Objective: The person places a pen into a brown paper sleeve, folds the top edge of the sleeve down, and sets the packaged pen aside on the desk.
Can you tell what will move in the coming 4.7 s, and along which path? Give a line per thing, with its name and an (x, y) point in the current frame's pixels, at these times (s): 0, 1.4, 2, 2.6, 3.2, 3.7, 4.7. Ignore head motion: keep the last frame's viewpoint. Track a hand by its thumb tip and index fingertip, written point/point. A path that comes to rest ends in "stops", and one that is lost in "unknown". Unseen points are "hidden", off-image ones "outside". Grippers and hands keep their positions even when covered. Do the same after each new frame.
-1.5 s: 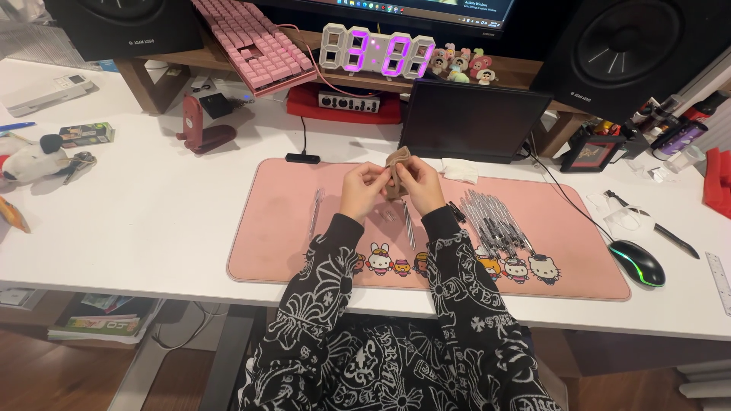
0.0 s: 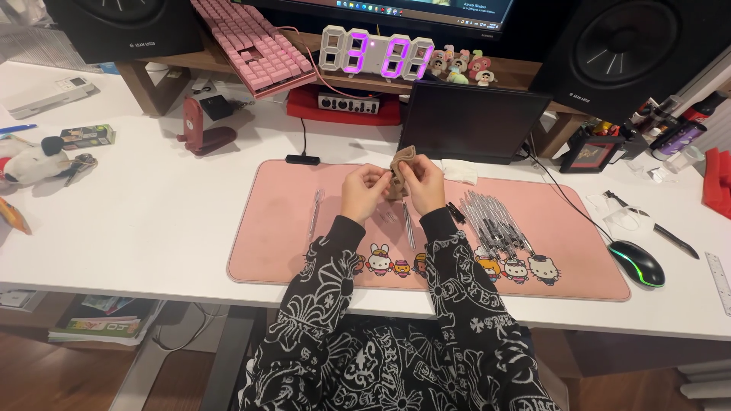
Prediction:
thin black pen part: (389, 171) (390, 170) (390, 171) (388, 170) (364, 156) (366, 160) (388, 170)
left hand: (391, 176)/(388, 174) (393, 175)/(385, 174) (392, 175)/(386, 175) (390, 173)/(388, 173) (361, 156)/(365, 155) (369, 163)/(374, 161) (388, 173)/(389, 173)

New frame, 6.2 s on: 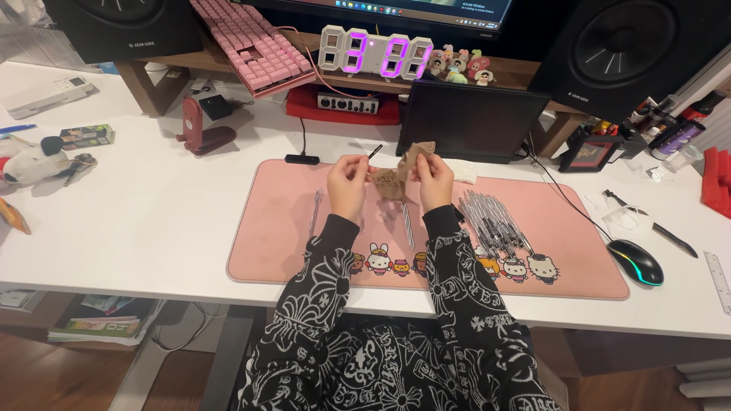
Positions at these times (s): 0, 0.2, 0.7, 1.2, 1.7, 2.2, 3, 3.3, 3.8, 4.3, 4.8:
brown cloth with logo: (403, 170) (383, 174) stops
thin black pen part: (375, 152) (375, 153) (391, 167) (413, 163) (412, 166) (403, 166) (403, 175) (403, 175) (397, 177) (392, 178) (389, 179)
clear pen barrel: (314, 215) (314, 215) (314, 215) (317, 206) (320, 198) (328, 188) (382, 202) (386, 202) (383, 206) stops
left hand: (366, 158)/(368, 159) (365, 160)/(368, 161) (387, 174)/(384, 173) (326, 177)/(321, 176) (323, 197)/(312, 203) (333, 189)/(325, 194) (385, 200)/(384, 195) (387, 205)/(386, 200) (387, 202)/(387, 198) stops
right hand: (420, 156)/(415, 153) (391, 173)/(389, 160) (389, 174)/(387, 171) (413, 164)/(409, 162) (417, 160)/(416, 158) (415, 160)/(412, 153) (411, 160)/(412, 155) (411, 159)/(412, 154) (401, 165)/(403, 158) (397, 167)/(396, 165) (393, 170)/(390, 166)

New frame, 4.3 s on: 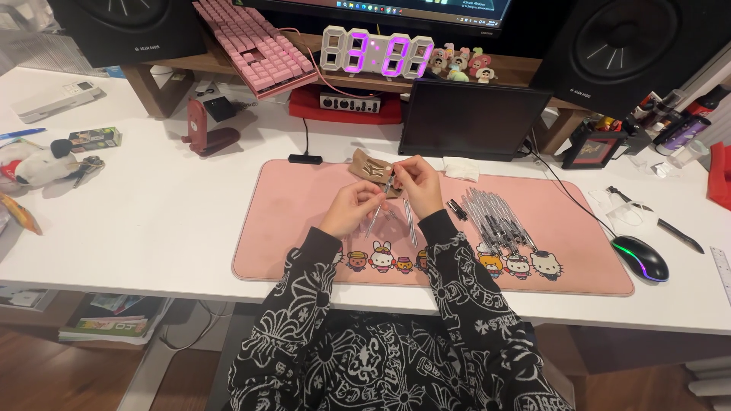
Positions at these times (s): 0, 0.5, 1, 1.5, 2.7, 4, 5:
thin black pen part: (392, 177) (388, 177) (386, 175) (391, 166) (396, 168) (371, 189) (383, 174)
clear pen barrel: (380, 204) (378, 206) (379, 207) (380, 198) (382, 192) (352, 169) (366, 173)
left hand: (385, 196)/(384, 193) (386, 195)/(385, 193) (385, 192)/(385, 189) (384, 196)/(385, 192) (382, 193)/(384, 188) (349, 166)/(358, 164) (340, 164)/(371, 162)
right hand: (396, 166)/(395, 164) (392, 169)/(389, 165) (391, 172)/(389, 160) (385, 175)/(391, 150) (389, 173)/(399, 150) (385, 174)/(373, 175) (402, 168)/(394, 170)

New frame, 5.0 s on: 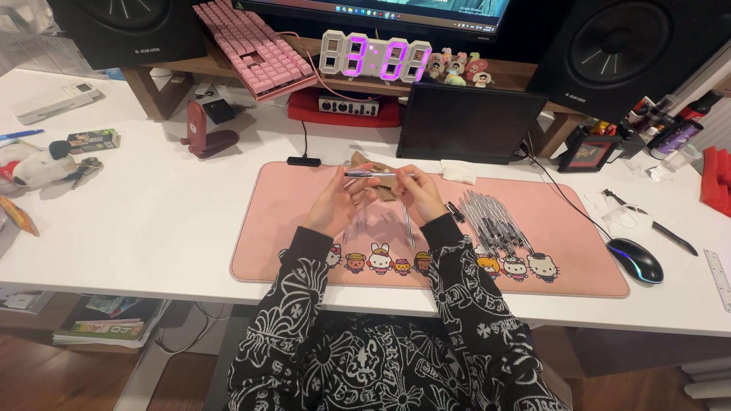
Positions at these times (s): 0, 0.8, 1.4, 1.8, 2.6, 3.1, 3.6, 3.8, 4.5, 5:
thin black pen part: (382, 176) (380, 177) (352, 177) (343, 171) (398, 177) (402, 171) (373, 184) (375, 194) (501, 230) hidden
clear pen barrel: (365, 175) (362, 173) (371, 180) (367, 177) (379, 190) (369, 169) (351, 173) (356, 179) (494, 215) hidden
left hand: (339, 166)/(370, 164) (333, 169)/(367, 166) (358, 184)/(362, 170) (362, 178)/(371, 169) (369, 183)/(383, 187) (341, 166)/(358, 163) (346, 169)/(354, 168) (353, 174)/(361, 174) (351, 203)/(338, 208) (341, 208)/(334, 210)
right hand: (401, 170)/(393, 173) (395, 178)/(390, 179) (392, 179)/(389, 182) (387, 182)/(384, 180) (397, 173)/(391, 173) (403, 169)/(397, 167) (384, 189)/(382, 180) (381, 204)/(383, 195) (500, 225)/(508, 223) (473, 209)/(486, 206)

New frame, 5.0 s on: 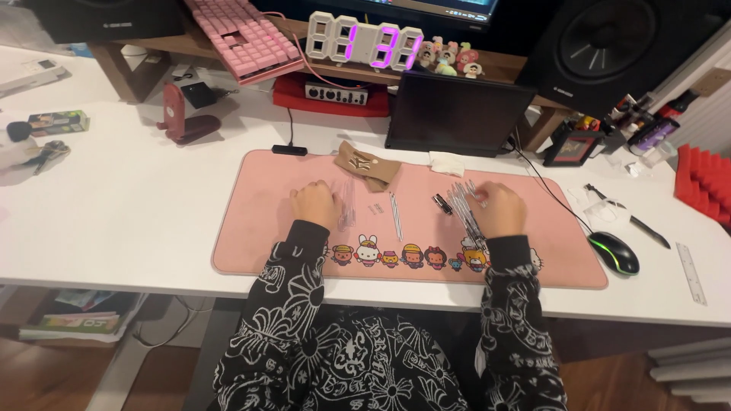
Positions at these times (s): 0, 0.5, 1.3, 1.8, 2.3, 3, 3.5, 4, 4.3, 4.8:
brown cloth with logo: (368, 167) (350, 153) (397, 157) (397, 163) (397, 153) (399, 156) (399, 155) (394, 153) (405, 156) (409, 157)
clear pen barrel: hidden (331, 172) (377, 141) (396, 153) (398, 148) (404, 158) (406, 160) (399, 149) (401, 171) (397, 166)
left hand: (333, 196)/(326, 198) (326, 173)/(323, 177) (369, 157)/(372, 152) (383, 175)/(383, 165) (387, 169)/(383, 167) (395, 174)/(387, 174) (399, 177)/(390, 175) (393, 172)/(386, 171) (401, 182)/(392, 180) (394, 178)/(389, 174)
right hand: (465, 198)/(478, 195) (349, 155)/(363, 149) (405, 146)/(402, 140) (391, 153)/(390, 154) (391, 150)/(386, 152) (408, 147)/(400, 148) (411, 144)/(403, 142) (396, 148)/(390, 146) (420, 141)/(413, 139) (423, 141)/(418, 138)

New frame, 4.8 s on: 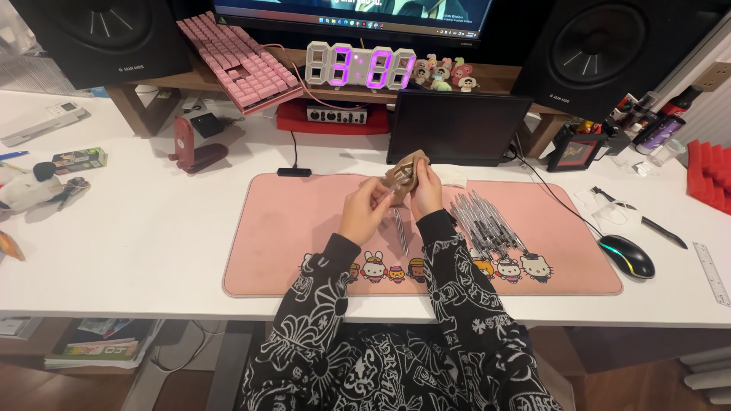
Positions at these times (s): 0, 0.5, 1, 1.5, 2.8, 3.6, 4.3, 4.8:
clear pen barrel: (395, 184) (391, 182) (383, 179) (386, 184) (381, 175) (364, 178) (390, 193) (388, 191)
left hand: (392, 195)/(387, 193) (387, 191)/(383, 187) (377, 185)/(375, 179) (378, 184)/(378, 189) (364, 172)/(367, 177) (362, 171)/(367, 174) (390, 195)/(388, 201) (390, 193)/(390, 198)
right hand: (419, 158)/(414, 155) (421, 158)/(416, 155) (417, 159)/(414, 155) (418, 159)/(412, 155) (407, 161)/(401, 158) (401, 162)/(395, 162) stops

